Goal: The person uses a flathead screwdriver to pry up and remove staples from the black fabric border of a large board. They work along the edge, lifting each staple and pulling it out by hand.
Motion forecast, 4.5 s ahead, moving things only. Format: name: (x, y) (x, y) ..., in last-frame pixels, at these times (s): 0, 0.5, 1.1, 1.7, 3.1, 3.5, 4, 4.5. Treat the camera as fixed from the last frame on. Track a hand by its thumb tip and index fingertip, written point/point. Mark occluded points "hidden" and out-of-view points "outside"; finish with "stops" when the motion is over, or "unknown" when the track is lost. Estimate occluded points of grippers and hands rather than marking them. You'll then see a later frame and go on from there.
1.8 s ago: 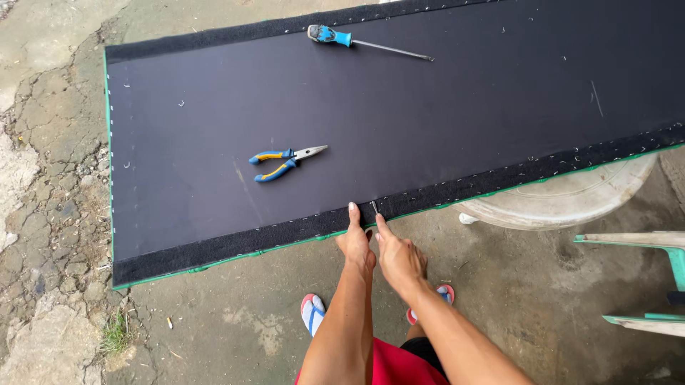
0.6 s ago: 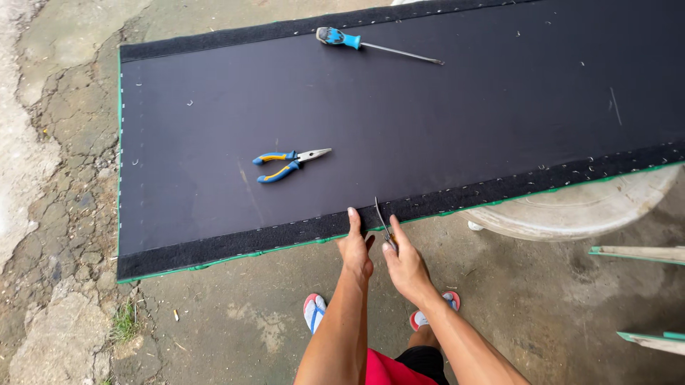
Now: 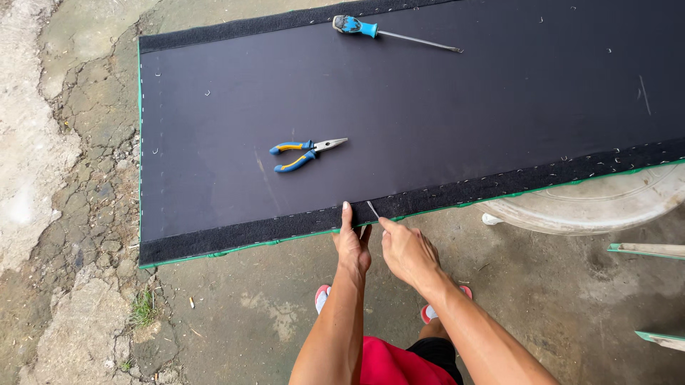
small flathead screwdriver: (377, 215) (374, 209) (370, 211) (363, 202) (356, 209) stops
left hand: (345, 205)/(338, 208) (346, 202)/(350, 211) (343, 202)/(346, 203) (342, 205)/(351, 206) (334, 202)/(338, 203) (334, 201)/(354, 207) (338, 204)/(347, 206) (339, 204)/(359, 218)
right hand: (387, 233)/(384, 218) (383, 219)/(380, 213) (372, 235)/(373, 212) (367, 232)/(369, 207) (368, 227)/(367, 214) (360, 226)/(361, 206) (364, 236)/(366, 213) (365, 236)/(364, 211)

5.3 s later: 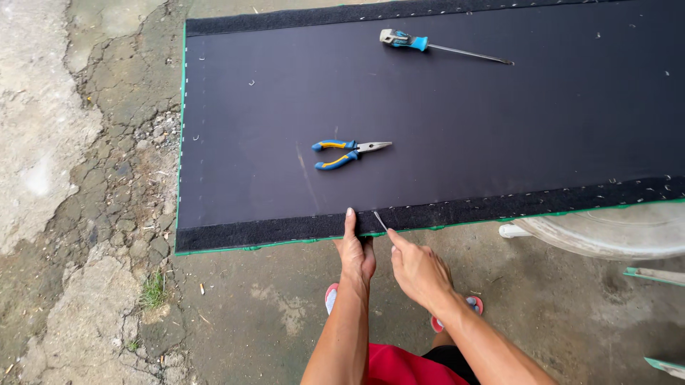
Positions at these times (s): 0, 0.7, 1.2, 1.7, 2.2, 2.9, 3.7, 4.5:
small flathead screwdriver: (384, 226) (378, 225) (379, 213) (374, 222) (372, 221) (374, 229) (368, 222) (366, 221)
left hand: (351, 212)/(333, 210) (352, 217)/(348, 211) (354, 219)/(349, 214) (341, 234)/(328, 225) (341, 214)/(330, 212) (340, 212)/(325, 207) (339, 214)/(336, 212) (337, 214)/(333, 211)
right hand: (395, 246)/(391, 227) (382, 251)/(383, 227) (380, 222)/(377, 198) (387, 244)/(383, 224) (381, 234)/(377, 221) (381, 260)/(380, 229) (368, 233)/(368, 220) (368, 238)/(368, 221)

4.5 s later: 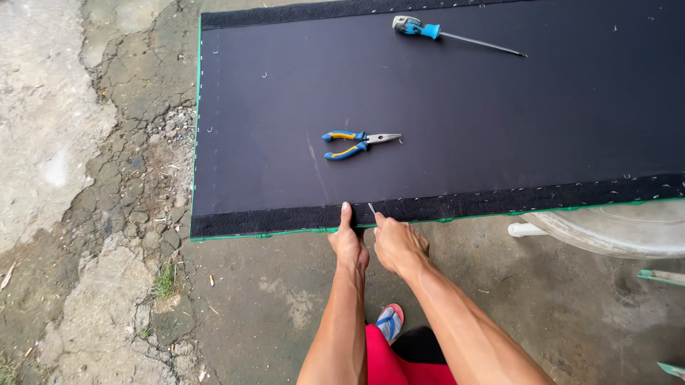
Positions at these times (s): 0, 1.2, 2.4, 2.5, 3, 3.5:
small flathead screwdriver: (375, 213) (364, 218) (359, 217) stops
left hand: (346, 206)/(342, 203) (330, 213)/(339, 213) (337, 211)/(346, 215) (336, 212)/(344, 217) (335, 209)/(342, 212) (337, 208)/(346, 216)
right hand: (377, 230)/(377, 213) (360, 247)/(370, 223) (355, 242)/(366, 219) (354, 243)/(364, 220) (361, 234)/(365, 214) (351, 239)/(364, 217)

